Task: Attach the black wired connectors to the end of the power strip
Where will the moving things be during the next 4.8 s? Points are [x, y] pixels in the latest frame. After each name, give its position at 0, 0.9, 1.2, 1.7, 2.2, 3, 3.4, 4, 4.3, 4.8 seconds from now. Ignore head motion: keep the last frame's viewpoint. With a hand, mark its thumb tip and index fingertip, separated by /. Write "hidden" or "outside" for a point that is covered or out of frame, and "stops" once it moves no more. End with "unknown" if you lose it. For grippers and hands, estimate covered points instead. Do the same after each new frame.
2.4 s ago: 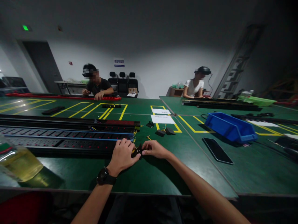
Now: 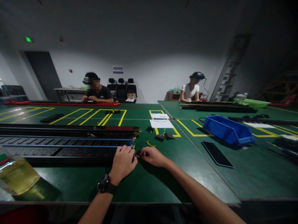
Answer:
short yellow wire: [150, 144] [148, 142] [144, 138] [139, 132] [139, 132] [140, 133] [145, 135] stops
right hand: [145, 157]/[140, 157] [150, 143]/[149, 139] [145, 140]/[143, 141] [143, 133]/[142, 134] [142, 132]/[142, 128] [143, 131]/[143, 131] [163, 127]/[161, 125] [148, 134]/[149, 129] [152, 130]/[151, 129] [147, 130]/[147, 130]

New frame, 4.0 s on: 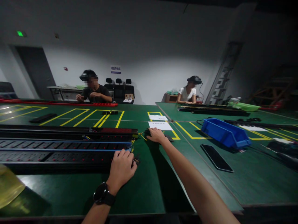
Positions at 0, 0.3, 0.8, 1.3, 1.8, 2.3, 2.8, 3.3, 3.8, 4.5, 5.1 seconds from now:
right hand: [147, 136]/[148, 131] [151, 132]/[150, 131] [146, 132]/[146, 132] [146, 134]/[144, 132] [144, 135]/[142, 133] [142, 135]/[141, 132] [141, 136]/[141, 133] [168, 132]/[166, 130] [174, 136]/[173, 136] [172, 136]/[171, 136] [171, 137]/[171, 137]

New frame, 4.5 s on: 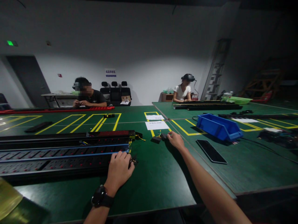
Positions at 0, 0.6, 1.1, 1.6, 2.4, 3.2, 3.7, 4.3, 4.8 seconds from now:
short yellow wire: [160, 134] [160, 134] [160, 134] [160, 134] [160, 134] [159, 135] [153, 134] [137, 142] [137, 144]
left hand: [131, 161]/[131, 161] [131, 161]/[131, 162] [131, 161]/[131, 161] [131, 161]/[131, 162] [131, 161]/[131, 161] [132, 161]/[131, 161] [128, 145]/[129, 147] [136, 137]/[137, 136] [136, 139]/[135, 139]
right hand: [168, 135]/[168, 135] [168, 135]/[168, 136] [167, 136]/[167, 136] [167, 136]/[167, 137] [167, 136]/[167, 136] [161, 137]/[161, 139] [153, 133]/[154, 135] [140, 136]/[140, 139] [138, 136]/[137, 140]

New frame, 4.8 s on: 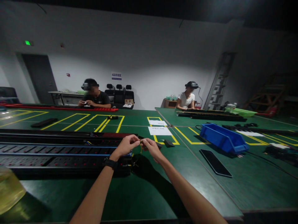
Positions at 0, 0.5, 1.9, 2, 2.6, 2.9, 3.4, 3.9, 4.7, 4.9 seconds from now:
black wired connector: [159, 146] [159, 146] [159, 146] [159, 146] [159, 146] [159, 146] [158, 146] [148, 148] [139, 154] [138, 154]
short yellow wire: [141, 147] [140, 144] [133, 148] [133, 148] [135, 151] [135, 152] [135, 152] [136, 152] hidden hidden
left hand: [141, 142]/[140, 143] [140, 144]/[138, 144] [131, 150]/[131, 151] [131, 151]/[131, 151] [134, 151]/[135, 152] [135, 151]/[134, 153] [134, 151]/[134, 152] [135, 151]/[134, 152] [133, 147]/[133, 151] [133, 147]/[133, 151]
right hand: [143, 140]/[140, 144] [140, 145]/[140, 148] [142, 146]/[142, 149] [142, 146]/[142, 150] [141, 146]/[142, 151] [155, 136]/[154, 141] [164, 141]/[164, 144] [151, 147]/[150, 147] [141, 151]/[135, 151] [140, 151]/[134, 150]

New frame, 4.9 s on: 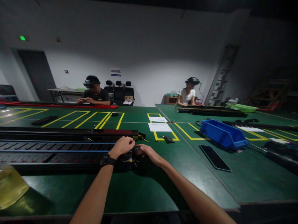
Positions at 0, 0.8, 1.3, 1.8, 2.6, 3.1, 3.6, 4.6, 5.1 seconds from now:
short yellow wire: [161, 139] [148, 136] [138, 134] [134, 139] [134, 142] [134, 142] [134, 143] hidden hidden
left hand: [133, 143]/[133, 147] [130, 138]/[130, 140] [139, 134]/[139, 134] [130, 137]/[130, 137] [130, 140]/[131, 140] [131, 140]/[132, 140] [131, 140]/[131, 141] [135, 139]/[133, 140] [134, 139]/[134, 140]
right hand: [140, 147]/[134, 147] [158, 141]/[156, 142] [137, 134]/[136, 135] [137, 140]/[133, 139] [135, 142]/[133, 140] [138, 143]/[133, 140] [139, 143]/[134, 140] [154, 138]/[151, 134] [169, 137]/[173, 137]

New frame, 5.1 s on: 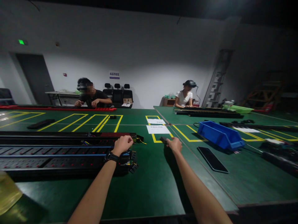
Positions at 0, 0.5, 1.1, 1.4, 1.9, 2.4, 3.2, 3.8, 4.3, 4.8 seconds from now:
black wired connector: [164, 141] [157, 138] [136, 146] [135, 146] [135, 145] [135, 145] [132, 146] stops
left hand: [132, 142]/[132, 142] [132, 142]/[132, 143] [133, 142]/[132, 143] [133, 142]/[131, 143] [129, 141]/[132, 142] [129, 142]/[132, 142] [127, 142]/[128, 146] stops
right hand: [167, 139]/[171, 139] [157, 139]/[156, 141] [137, 149]/[134, 143] [139, 149]/[134, 143] [138, 150]/[131, 142] [138, 152]/[130, 142] [148, 145]/[148, 144] [148, 148]/[147, 147] [147, 148]/[145, 147] [146, 148]/[144, 148]

